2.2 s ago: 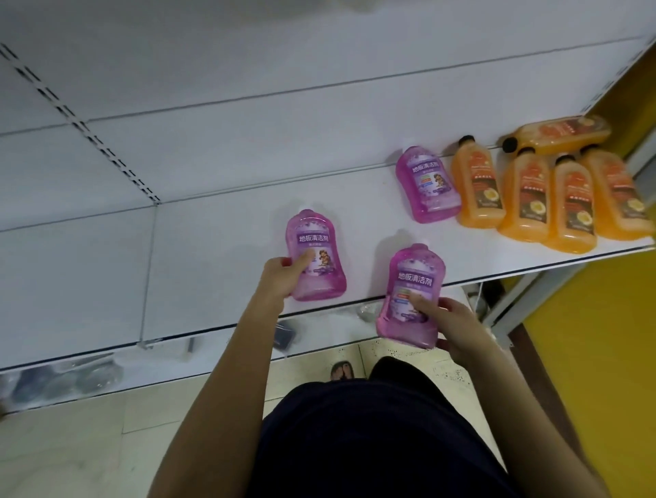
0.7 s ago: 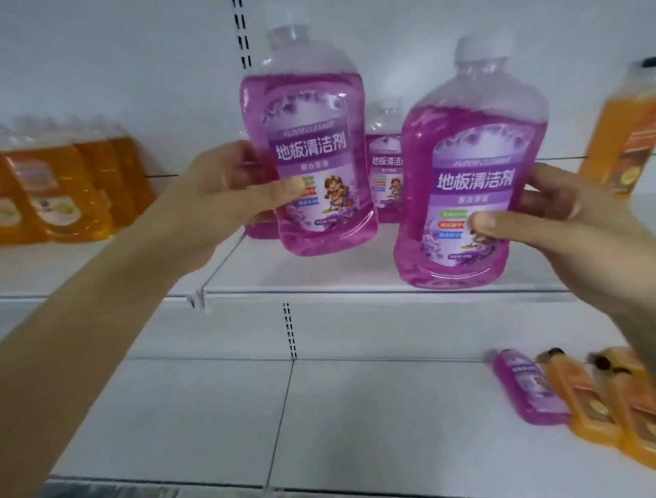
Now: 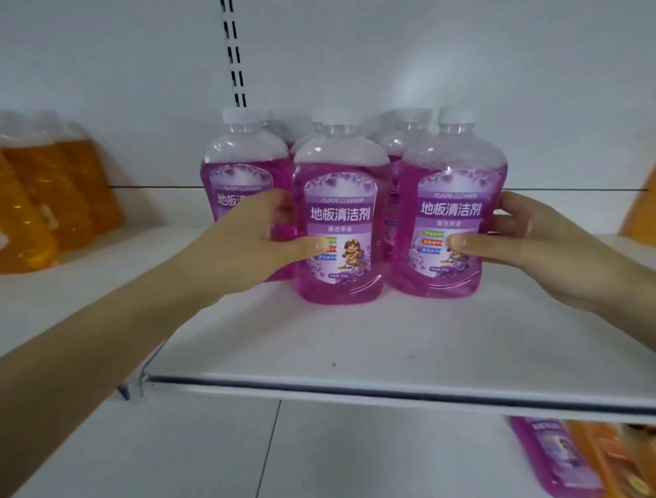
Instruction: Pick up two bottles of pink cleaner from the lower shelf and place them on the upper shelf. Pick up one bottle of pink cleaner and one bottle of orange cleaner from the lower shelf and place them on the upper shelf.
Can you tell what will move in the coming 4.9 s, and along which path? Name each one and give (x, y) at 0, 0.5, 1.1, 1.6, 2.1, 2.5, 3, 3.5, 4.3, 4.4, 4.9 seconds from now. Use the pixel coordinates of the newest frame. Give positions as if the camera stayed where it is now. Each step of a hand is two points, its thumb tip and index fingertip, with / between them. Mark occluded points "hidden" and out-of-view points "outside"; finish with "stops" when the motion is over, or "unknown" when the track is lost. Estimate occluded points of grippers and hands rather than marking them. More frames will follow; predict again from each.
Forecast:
pink floor cleaner bottle: (447, 211) (446, 209) (429, 206) (422, 207) (436, 237) stops
pink floor cleaner bottle: (554, 454) (554, 454) (554, 454) (554, 454) (554, 454) (554, 454) (554, 454) (554, 454) (531, 479) (527, 495) outside
orange floor cleaner bottle: (610, 460) (610, 460) (610, 460) (610, 460) (610, 460) (610, 460) (610, 460) (610, 460) (619, 491) outside outside
right hand: (458, 246)/(445, 208) (468, 250)/(448, 215) (433, 240)/(483, 141) (432, 237)/(428, 176) (614, 349)/(598, 275) outside outside outside outside outside outside

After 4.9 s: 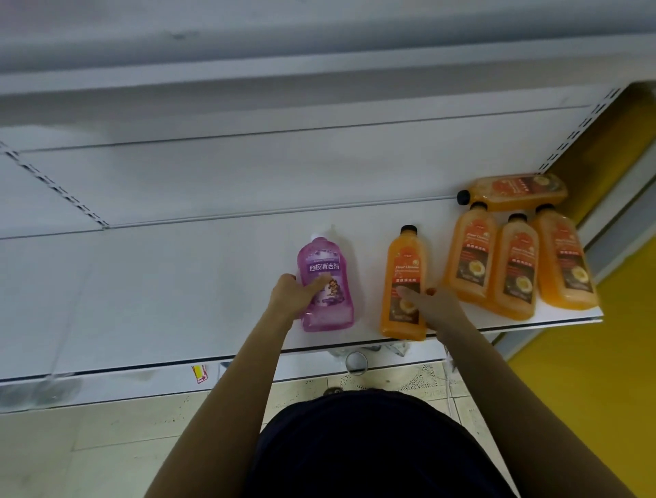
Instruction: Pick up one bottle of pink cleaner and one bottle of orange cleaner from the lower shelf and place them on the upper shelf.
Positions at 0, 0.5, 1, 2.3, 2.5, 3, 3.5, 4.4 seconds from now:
pink floor cleaner bottle: (325, 283) (296, 316) (165, 424) hidden hidden hidden hidden hidden
orange floor cleaner bottle: (406, 284) (411, 349) (446, 453) hidden hidden hidden hidden outside
left hand: (329, 274)/(312, 289) (298, 315)/(284, 306) (169, 478)/(136, 412) unknown
right hand: (395, 289)/(408, 294) (403, 364)/(412, 354) outside/(440, 459) unknown

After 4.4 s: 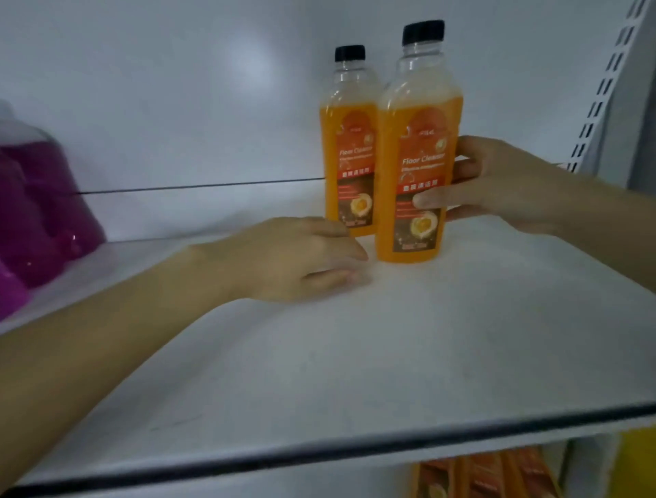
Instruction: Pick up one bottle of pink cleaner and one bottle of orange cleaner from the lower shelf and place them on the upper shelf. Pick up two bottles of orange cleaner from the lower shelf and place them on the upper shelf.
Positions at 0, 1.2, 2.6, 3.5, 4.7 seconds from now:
orange floor cleaner bottle: (432, 473) (432, 473) (432, 473) (436, 466) outside
orange floor cleaner bottle: (481, 495) (481, 495) (481, 495) (481, 486) outside
left hand: (359, 272)/(366, 257) (367, 261)/(353, 240) outside outside/(425, 470) outside
right hand: (416, 203)/(407, 160) (404, 195)/(420, 126) outside outside/(476, 495) outside

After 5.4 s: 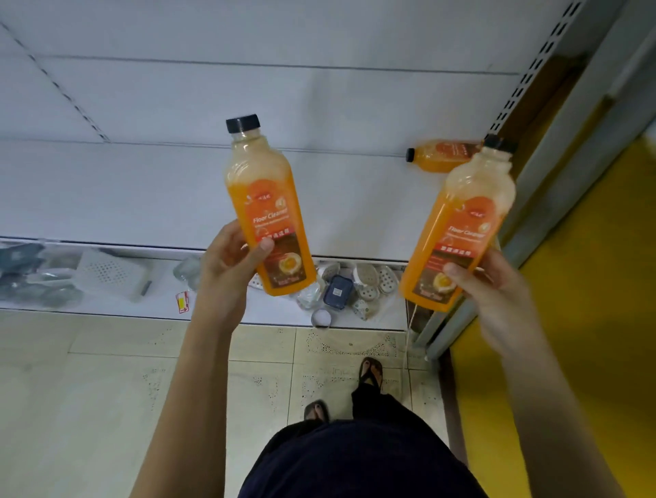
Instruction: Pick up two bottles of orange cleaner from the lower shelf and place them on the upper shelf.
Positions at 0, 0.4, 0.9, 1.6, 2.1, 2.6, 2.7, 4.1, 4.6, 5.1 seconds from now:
orange floor cleaner bottle: (270, 211) (136, 110) hidden outside outside outside outside hidden hidden hidden
orange floor cleaner bottle: (458, 228) (565, 142) hidden outside outside outside outside hidden hidden hidden
orange floor cleaner bottle: (479, 214) (479, 214) (479, 214) (479, 214) (479, 214) (479, 214) (479, 214) (479, 214) (480, 212) (402, 211)
left hand: (273, 237)/(266, 221) (180, 186)/(191, 138) unknown
right hand: (445, 264)/(452, 243) (511, 242)/(527, 187) unknown

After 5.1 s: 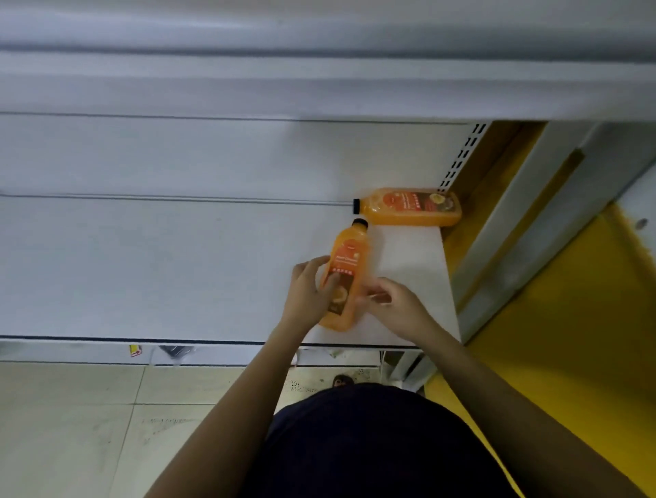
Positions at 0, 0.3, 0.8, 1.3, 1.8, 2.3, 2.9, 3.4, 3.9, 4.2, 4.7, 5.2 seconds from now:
orange floor cleaner bottle: (344, 276) (339, 274) (292, 272) (293, 280) (285, 312) (135, 342) hidden hidden hidden hidden hidden hidden
orange floor cleaner bottle: (409, 206) (407, 207) (402, 211) (401, 292) (400, 323) (336, 367) hidden hidden hidden outside outside outside
left hand: (337, 270)/(327, 251) (340, 280)/(326, 251) (289, 273)/(277, 256) (290, 285)/(268, 275) (288, 308)/(282, 315) (136, 360)/(137, 337) unknown
right hand: (354, 297)/(359, 281) (421, 221)/(429, 191) (412, 232)/(424, 197) (375, 298)/(414, 285) (386, 334)/(399, 334) (309, 403)/(341, 364) unknown

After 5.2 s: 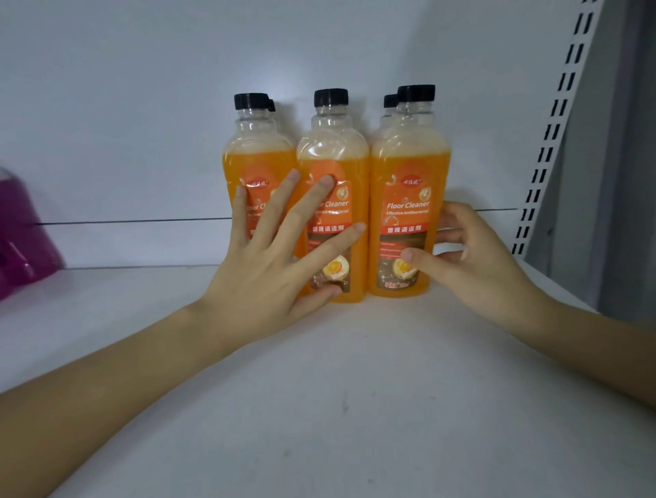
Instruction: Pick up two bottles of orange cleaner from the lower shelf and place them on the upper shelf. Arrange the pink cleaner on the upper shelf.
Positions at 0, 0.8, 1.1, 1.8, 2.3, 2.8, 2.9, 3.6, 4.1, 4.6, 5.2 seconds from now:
orange floor cleaner bottle: (408, 198) (394, 196) (398, 196) (393, 193) (392, 191) (393, 192) (393, 191) (401, 195) (408, 196) (404, 198) (298, 211)
left hand: (341, 274)/(352, 211) (341, 273)/(349, 210) (310, 252)/(298, 180) (317, 258)/(292, 170) (321, 265)/(312, 176) (300, 278)/(300, 188) (298, 279)/(301, 188) (322, 267)/(312, 184) (315, 274)/(332, 207) (312, 274)/(329, 213) outside/(9, 212)
right hand: (397, 246)/(417, 201) (386, 243)/(405, 183) (380, 254)/(408, 183) (376, 249)/(399, 182) (381, 248)/(399, 182) (379, 254)/(398, 189) (380, 254)/(398, 187) (378, 256)/(416, 174) (398, 267)/(403, 180) (396, 267)/(396, 186) (97, 299)/(81, 222)

